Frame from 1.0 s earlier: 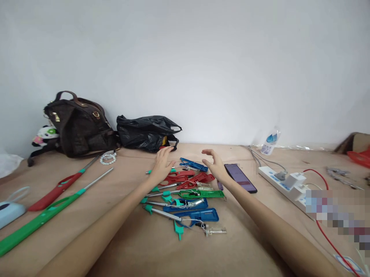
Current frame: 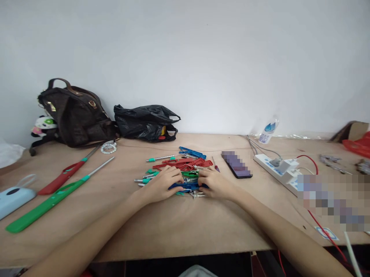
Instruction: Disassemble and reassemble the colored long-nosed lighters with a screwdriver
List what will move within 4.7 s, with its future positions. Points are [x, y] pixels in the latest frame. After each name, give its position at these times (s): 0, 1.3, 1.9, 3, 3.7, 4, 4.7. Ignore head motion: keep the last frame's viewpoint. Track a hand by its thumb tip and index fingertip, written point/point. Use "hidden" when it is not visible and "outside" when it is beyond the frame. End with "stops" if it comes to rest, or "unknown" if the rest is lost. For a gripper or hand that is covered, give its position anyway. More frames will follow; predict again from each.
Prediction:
blue lighter casing half with trigger guard: [188, 189] [190, 199] stops
lighter mechanism with metal tube, wires and gas tank: [179, 190] [175, 189] [176, 189] [177, 183] stops
left hand: [184, 187]/[182, 186] [177, 176]/[176, 180] [171, 193]/[169, 193] [178, 175]/[178, 176] [176, 175]/[177, 174] [176, 177]/[177, 178] [175, 181]/[178, 184]
right hand: [199, 189]/[201, 189] [206, 207]/[211, 202] [204, 191]/[203, 191] [205, 188]/[203, 189] [204, 178]/[204, 175] [207, 174]/[205, 171] [206, 174]/[205, 171]

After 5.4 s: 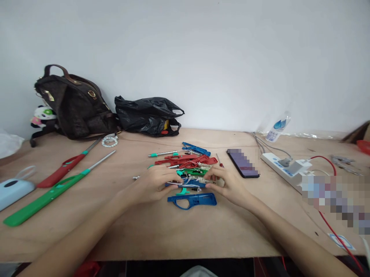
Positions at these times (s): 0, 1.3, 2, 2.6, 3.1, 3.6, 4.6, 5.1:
blue lighter casing half with trigger guard: [193, 200] [194, 198] [194, 198] [195, 197] [195, 192] [195, 195] stops
lighter mechanism with metal tube, wires and gas tank: [182, 185] [180, 193] [181, 193] [182, 191] [182, 189] [182, 192] [185, 193] [185, 193]
left hand: [177, 184]/[181, 185] [172, 195]/[175, 196] [176, 192]/[173, 198] [177, 191]/[176, 195] [177, 188]/[175, 193] [178, 192]/[175, 197] [188, 191]/[186, 194] [188, 192]/[187, 194]
right hand: [207, 183]/[206, 182] [211, 195]/[209, 195] [214, 197]/[213, 196] [214, 198]/[213, 195] [213, 190]/[212, 192] [210, 195]/[210, 195] [201, 192]/[201, 192] [201, 190]/[201, 191]

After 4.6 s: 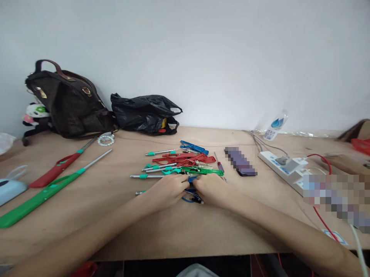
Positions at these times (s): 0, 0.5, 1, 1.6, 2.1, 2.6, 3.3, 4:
left hand: [186, 190]/[184, 193] [186, 191]/[184, 193] [184, 191]/[184, 194] [185, 191]/[185, 194] [184, 191]/[185, 194] [186, 190]/[185, 195] [182, 183]/[190, 187] [182, 184]/[182, 188]
right hand: [199, 191]/[199, 191] [199, 189]/[198, 190] [201, 190]/[198, 193] [201, 191]/[197, 192] [202, 192]/[197, 187] [200, 193]/[197, 190] [204, 209]/[203, 207] [202, 197]/[203, 198]

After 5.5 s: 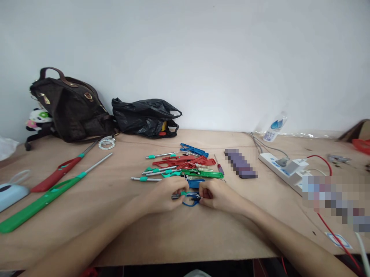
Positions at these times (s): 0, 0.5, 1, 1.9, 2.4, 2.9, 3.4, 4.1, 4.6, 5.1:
teal lighter trigger: [183, 193] [186, 197] [189, 202] [192, 198] [192, 198] [192, 197] stops
left hand: [183, 195]/[185, 197] [190, 197]/[192, 207] [188, 197]/[193, 201] [192, 195]/[191, 198] [192, 195]/[192, 198] [192, 194]/[192, 197] stops

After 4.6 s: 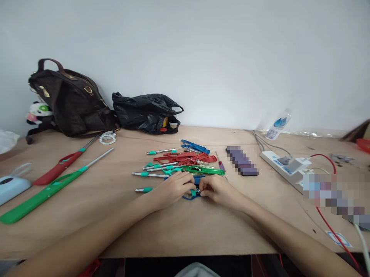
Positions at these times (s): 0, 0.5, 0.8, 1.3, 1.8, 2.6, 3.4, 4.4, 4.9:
left hand: [194, 190]/[193, 192] [193, 189]/[194, 190] [194, 188]/[194, 190] [193, 188]/[196, 190] [193, 188]/[195, 190] [187, 185]/[196, 189] [187, 184]/[193, 190] [191, 191]/[196, 192] [193, 191]/[193, 192]

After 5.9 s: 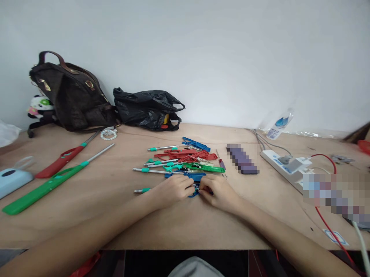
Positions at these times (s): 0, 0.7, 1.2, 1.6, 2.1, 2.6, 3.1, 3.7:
left hand: [194, 189]/[189, 192] [184, 179]/[194, 183] [179, 177]/[182, 180] [182, 181]/[181, 183] [182, 181]/[183, 184] [182, 180]/[183, 184] [184, 180]/[184, 184] [180, 181]/[183, 187]
right hand: [204, 190]/[203, 194] [202, 189]/[200, 189] [200, 188]/[190, 186] [200, 188]/[194, 184] stops

